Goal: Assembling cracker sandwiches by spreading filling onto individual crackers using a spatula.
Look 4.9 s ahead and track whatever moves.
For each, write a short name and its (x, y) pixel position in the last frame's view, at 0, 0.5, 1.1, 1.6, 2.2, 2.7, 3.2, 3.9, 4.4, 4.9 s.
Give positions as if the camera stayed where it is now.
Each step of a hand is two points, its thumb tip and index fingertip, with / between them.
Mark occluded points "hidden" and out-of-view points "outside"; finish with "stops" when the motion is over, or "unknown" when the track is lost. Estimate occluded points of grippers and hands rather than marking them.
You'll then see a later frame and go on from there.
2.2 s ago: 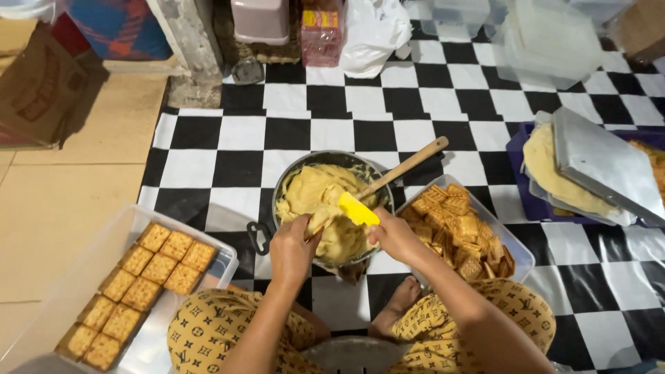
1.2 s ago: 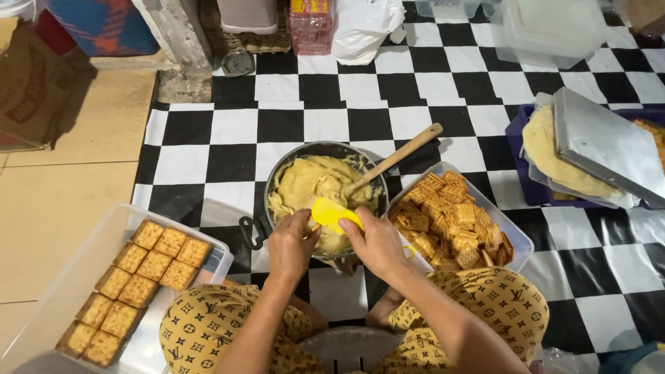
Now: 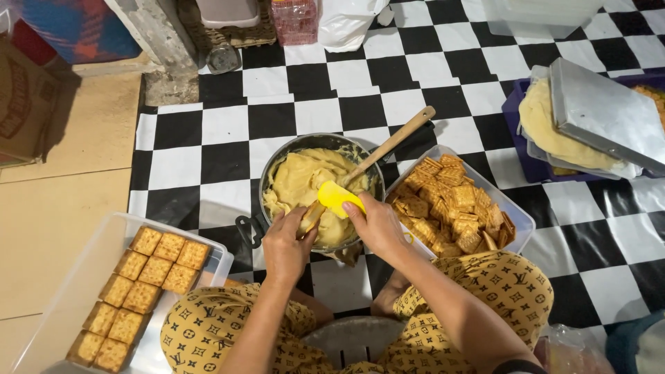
yellow spatula: (340, 201) (341, 200) (336, 208) (341, 204) (359, 224) (343, 207) (333, 209) (375, 216) (340, 209) (337, 212)
square cracker sandwich: (311, 216) (309, 214) (310, 218) (314, 216) (294, 214) (307, 217) (309, 222) (292, 219) (309, 221) (309, 225)
left hand: (317, 222)/(305, 209) (319, 223)/(303, 205) (320, 223)/(306, 207) (321, 222)/(311, 210) (310, 213)/(297, 212) (316, 223)/(304, 209) (319, 227)/(309, 212) (308, 215)/(284, 212) (322, 226)/(308, 214) (321, 228)/(310, 213)
right hand: (345, 203)/(358, 215) (343, 205)/(356, 218) (342, 214)/(355, 220) (347, 209)/(358, 213) (365, 226)/(370, 235) (346, 211)/(362, 215) (338, 217)/(356, 219) (379, 218)/(390, 225) (346, 211)/(358, 219) (341, 215)/(357, 225)

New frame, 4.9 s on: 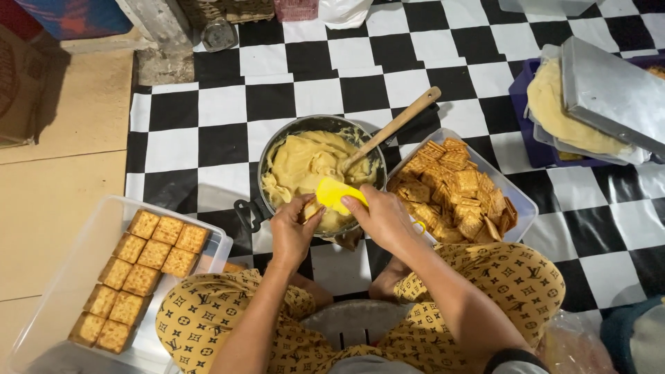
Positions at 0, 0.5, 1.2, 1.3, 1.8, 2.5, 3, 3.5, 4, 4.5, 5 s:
yellow spatula: (340, 196) (337, 200) (372, 195) (373, 195) (388, 203) (338, 199) (338, 199) (377, 190) (357, 185) (352, 186) (387, 193)
left hand: (323, 213)/(311, 197) (323, 213)/(312, 198) (315, 205)/(304, 194) (310, 203)/(296, 195) (325, 218)/(307, 206) (325, 213)/(315, 204) (325, 211)/(317, 201) (311, 201)/(295, 196) (321, 211)/(312, 198) (324, 210)/(316, 201) (327, 210)/(304, 198)
right hand: (344, 200)/(360, 210) (342, 203)/(359, 212) (374, 196)/(384, 205) (377, 198)/(388, 206) (391, 201)/(405, 208) (344, 200)/(360, 206) (343, 200)/(360, 210) (382, 190)/(392, 200) (360, 189)/(375, 195) (355, 189)/(369, 194) (391, 193)/(402, 202)

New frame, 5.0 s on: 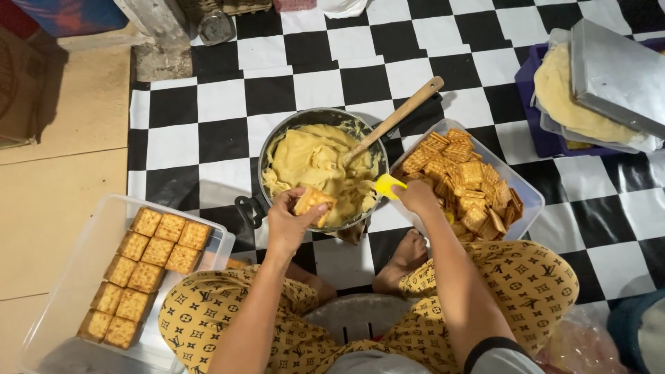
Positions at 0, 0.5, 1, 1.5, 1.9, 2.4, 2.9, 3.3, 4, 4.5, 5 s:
yellow spatula: (390, 187) (341, 192) (353, 184) (394, 189) (341, 191) (347, 188) (389, 186) (370, 179) (352, 185) (389, 186) (345, 189)
left hand: (328, 206)/(305, 194) (323, 208)/(314, 194) (326, 206)/(318, 192) (321, 202)/(307, 192) (321, 206)/(310, 192) (323, 205)/(314, 193) (313, 200)/(297, 200) (325, 210)/(308, 197) stops
right hand: (394, 187)/(405, 196) (345, 193)/(360, 201) (357, 186)/(373, 193) (398, 192)/(409, 202) (346, 194)/(363, 193) (350, 190)/(367, 195) (392, 188)/(403, 196) (373, 183)/(387, 190) (355, 188)/(369, 196) (396, 188)/(405, 196) (348, 191)/(362, 197)

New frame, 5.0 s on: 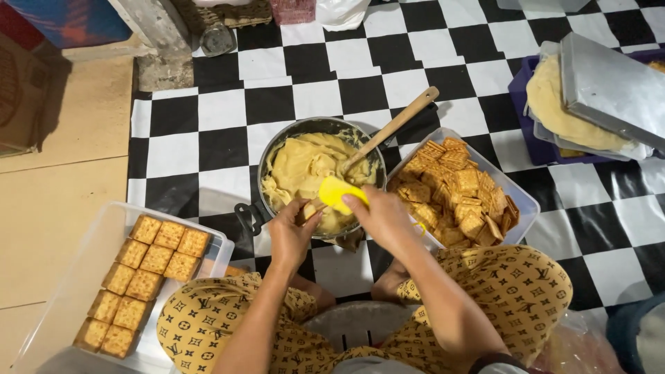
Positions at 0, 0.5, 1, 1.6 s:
yellow spatula: (342, 195) (355, 191) (381, 181) (356, 200)
square cracker sandwich: (313, 209) (319, 208) (294, 201) (314, 215)
left hand: (321, 217)/(309, 202) (325, 213)/(316, 199) (280, 197)/(292, 197) (300, 217)/(308, 215)
right hand: (345, 197)/(359, 203) (359, 194)/(374, 200) (382, 181)/(393, 192) (337, 215)/(344, 208)

